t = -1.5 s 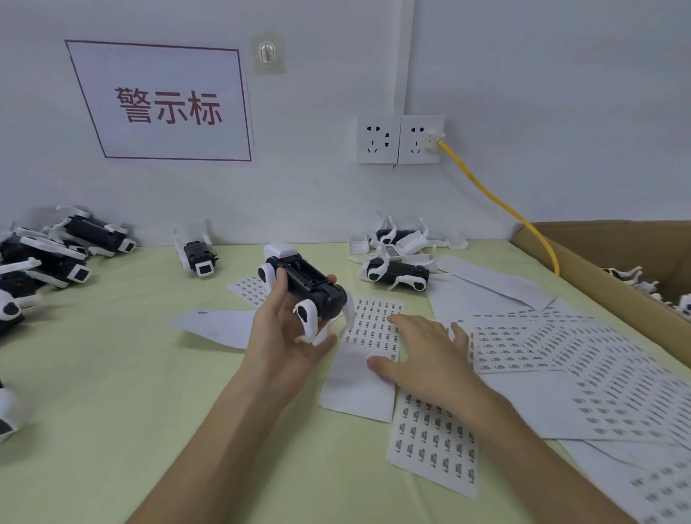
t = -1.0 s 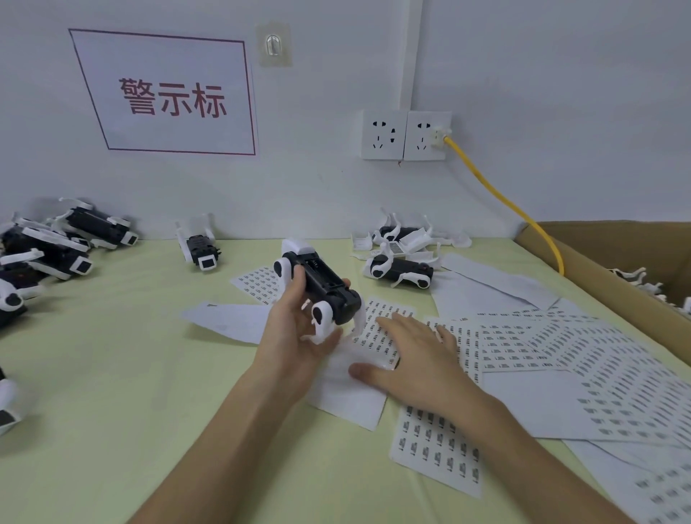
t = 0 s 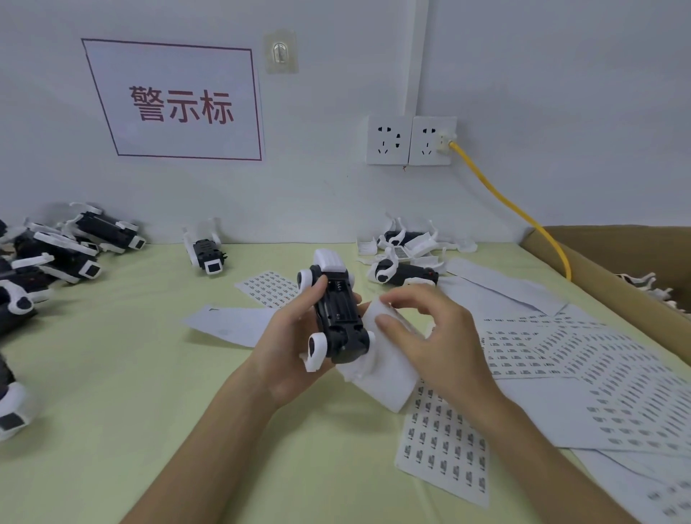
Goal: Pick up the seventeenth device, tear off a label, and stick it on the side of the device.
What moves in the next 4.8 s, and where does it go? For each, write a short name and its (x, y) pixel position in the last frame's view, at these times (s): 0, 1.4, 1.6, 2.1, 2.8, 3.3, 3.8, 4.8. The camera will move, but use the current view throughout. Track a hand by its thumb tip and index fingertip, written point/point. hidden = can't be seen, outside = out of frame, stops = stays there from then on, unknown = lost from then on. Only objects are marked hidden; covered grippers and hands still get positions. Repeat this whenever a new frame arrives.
black and white robot dog: (338, 313) (355, 331) (352, 326) (308, 303) (292, 280) (357, 329) (361, 333) (378, 336)
half-used label sheet: (383, 357) (391, 351) (395, 338) (348, 308) (280, 317) stops
small white label: hidden hidden hidden (402, 311) (396, 314) (390, 318) (388, 319) (400, 300)
left hand: (330, 277)/(357, 282) (362, 295)/(382, 302) (352, 294)/(373, 300) (312, 272)/(314, 287) (300, 261)/(302, 274) (364, 308)/(374, 298) (371, 307)/(389, 298) (387, 319)/(396, 315)
right hand: (382, 319)/(383, 301) (404, 308)/(396, 312) (417, 299)/(407, 302) (408, 304)/(400, 300) (405, 311)/(398, 298) (399, 316)/(385, 289) (395, 317)/(384, 287) (401, 304)/(395, 302)

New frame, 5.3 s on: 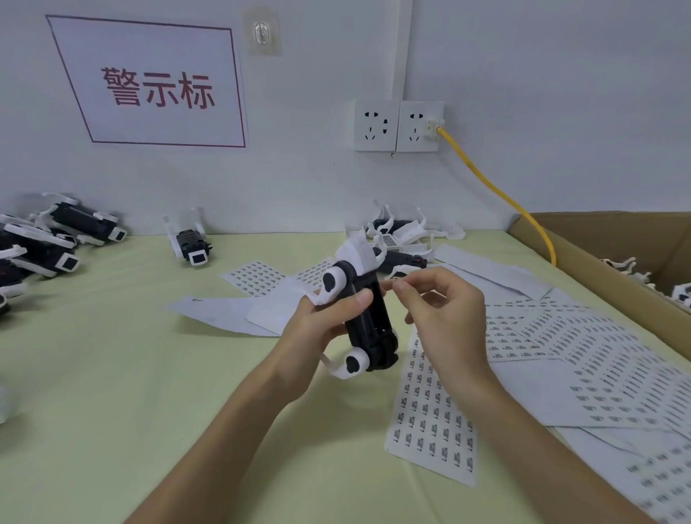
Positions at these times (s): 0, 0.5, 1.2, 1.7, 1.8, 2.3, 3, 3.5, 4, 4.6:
black and white robot dog: (366, 311) (305, 281) (320, 259) (329, 260) (329, 261) (326, 260) (326, 259) (325, 258) (323, 262) (324, 264)
small white label: (393, 281) (389, 258) (335, 272) (346, 266) (346, 266) (344, 266) (345, 266) (344, 266) stops
left hand: (372, 297)/(391, 283) (296, 254)/(314, 273) (323, 261)/(356, 272) (349, 269)/(348, 272) (348, 269)/(344, 272) (347, 269)/(341, 273) (349, 266)/(338, 268) (347, 265)/(339, 273) (344, 267)/(330, 278) (346, 270)/(330, 281)
right hand: (398, 281)/(399, 286) (405, 273)/(386, 264) (356, 327)/(327, 280) (361, 320)/(337, 273) (362, 319)/(337, 272) (359, 319)/(336, 275) (358, 317)/(337, 274) (358, 319)/(335, 274) (357, 318)/(333, 278) (357, 316)/(335, 280)

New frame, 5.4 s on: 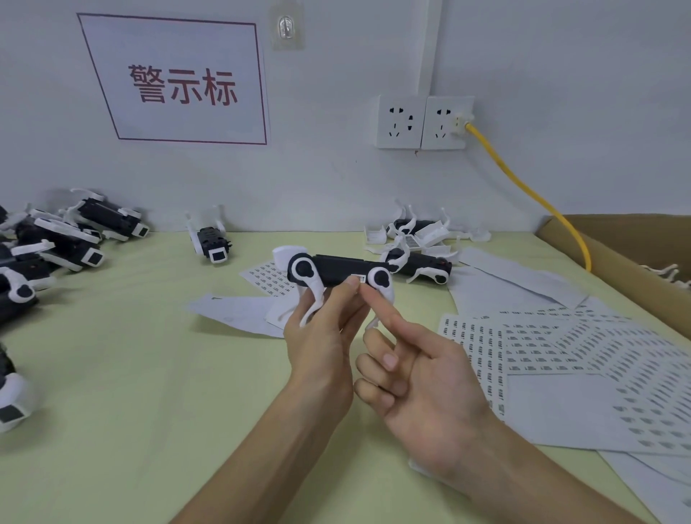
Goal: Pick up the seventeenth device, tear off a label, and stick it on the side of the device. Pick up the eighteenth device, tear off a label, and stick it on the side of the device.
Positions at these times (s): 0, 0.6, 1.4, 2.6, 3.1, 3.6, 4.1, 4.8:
black and white robot dog: (338, 271) (337, 268) (351, 274) (375, 269) (405, 283) outside hidden hidden
small white label: (358, 279) (351, 272) hidden (373, 289) hidden hidden hidden hidden
left hand: (360, 280)/(341, 299) (352, 273)/(355, 281) (351, 270)/(373, 281) (351, 271)/(383, 284) (365, 316)/(380, 306) (367, 316)/(389, 311) (271, 259)/(273, 242) (107, 277)/(85, 279)
right hand: (381, 321)/(354, 286) (419, 295)/(379, 283) (401, 293)/(395, 272) (370, 305)/(371, 271) (432, 274)/(415, 290) (530, 269)/(502, 260) (408, 308)/(399, 298) (395, 324)/(386, 326)

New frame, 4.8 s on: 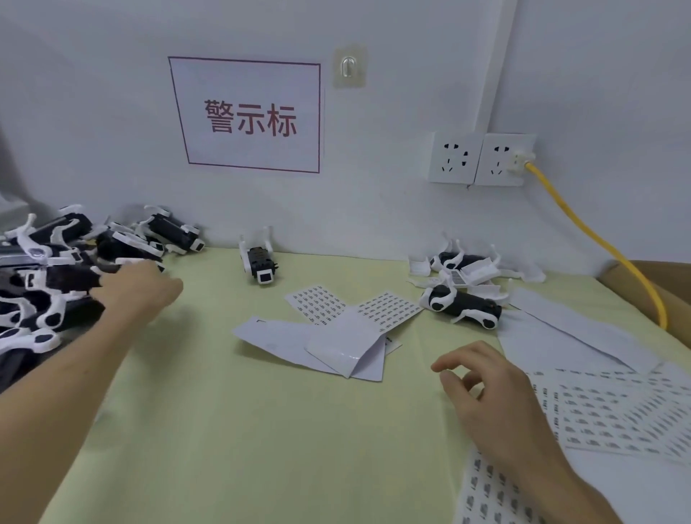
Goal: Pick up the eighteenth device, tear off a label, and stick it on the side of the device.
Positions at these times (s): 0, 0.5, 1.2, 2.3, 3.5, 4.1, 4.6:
black and white robot dog: (259, 263) (271, 256) (475, 321) (350, 261) stops
black and white robot dog: (464, 306) (464, 306) (477, 300) (456, 269) stops
black and white robot dog: hidden hidden hidden hidden (193, 379) (265, 360) (260, 363)
black and white robot dog: hidden hidden hidden hidden (139, 353) (291, 348) (291, 348)
black and white robot dog: hidden hidden hidden hidden (122, 278) (266, 266) (266, 266)
black and white robot dog: hidden hidden hidden hidden outside outside (131, 277)
left hand: (167, 291)/(148, 291) (288, 274)/(273, 265) (440, 328)/(477, 317) (317, 269)/(331, 256) (153, 303)/(161, 316) outside (106, 282)/(113, 275)
right hand: (440, 373)/(430, 376) (432, 378)/(425, 385) (459, 357)/(445, 361) (449, 369)/(439, 370) (458, 382)/(436, 384) (401, 400)/(381, 402) (214, 414)/(206, 339)

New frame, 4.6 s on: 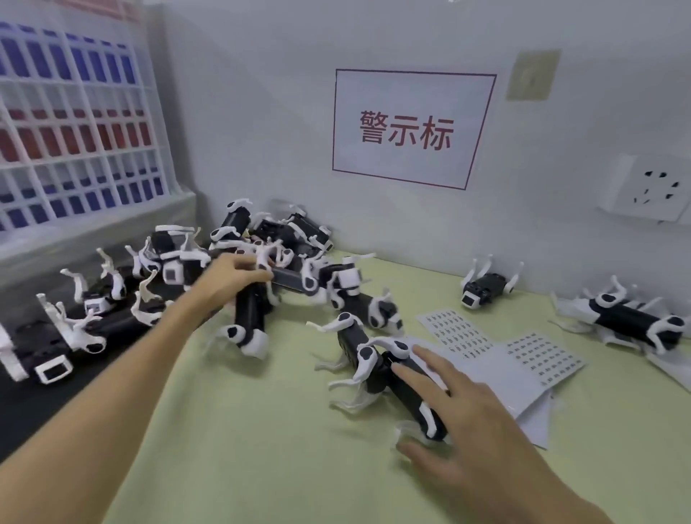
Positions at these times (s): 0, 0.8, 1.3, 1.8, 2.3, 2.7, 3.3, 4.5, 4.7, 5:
half-used label sheet: (524, 371) (524, 371) (524, 371) (524, 371) (524, 371) (524, 371) (524, 371) (524, 371) (524, 371) (585, 372)
black and white robot dog: (416, 394) (519, 384) (598, 414) (580, 397) (615, 394) (676, 406) (594, 408) (503, 384) (520, 374) (512, 373)
black and white robot dog: (250, 311) (368, 358) (364, 352) stops
black and white robot dog: (289, 279) (393, 311) stops
left hand: (269, 280)/(275, 275) (376, 297)/(379, 293) (665, 419)/(659, 451) (657, 434)/(656, 425) (595, 380)/(630, 412) (530, 366)/(549, 385) (650, 434)/(651, 432) (532, 398)/(584, 422) (531, 378)/(597, 417) (535, 380)/(575, 400)
right hand: (394, 449)/(382, 366) (531, 421)/(530, 392) (645, 466)/(673, 417) (656, 492)/(678, 428) (659, 470)/outside outside outside outside (646, 421)/(635, 425) (577, 388)/(574, 397)

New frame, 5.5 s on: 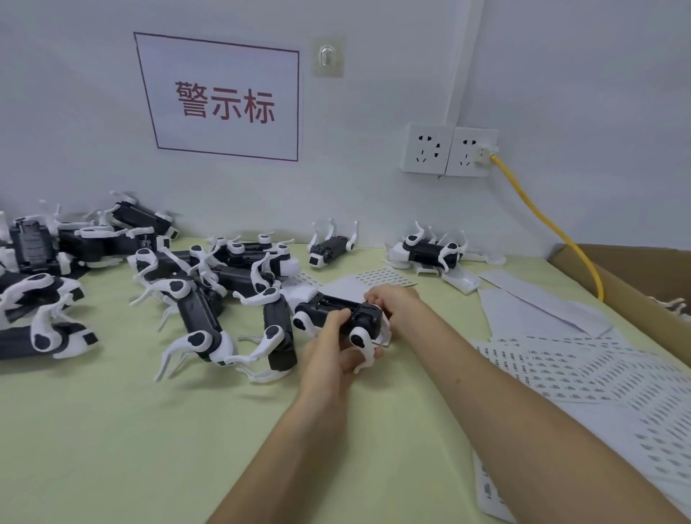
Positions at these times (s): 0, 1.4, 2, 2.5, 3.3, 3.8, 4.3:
half-used label sheet: (362, 286) (498, 347) (479, 345) (476, 353) (490, 355) (491, 363) (490, 357)
black and white robot dog: (340, 318) (406, 338) (409, 347) (403, 348) (416, 354) stops
left hand: (351, 313)/(369, 324) (432, 344)/(443, 337) (428, 350)/(448, 345) (427, 354)/(448, 345) (433, 358)/(458, 350) (435, 366)/(460, 352) (439, 360)/(462, 351)
right hand: (366, 303)/(372, 299) (450, 335)/(455, 319) (453, 341)/(450, 337) (451, 350)/(450, 340) (461, 343)/(459, 344) (457, 351)/(457, 348) (467, 342)/(462, 343)

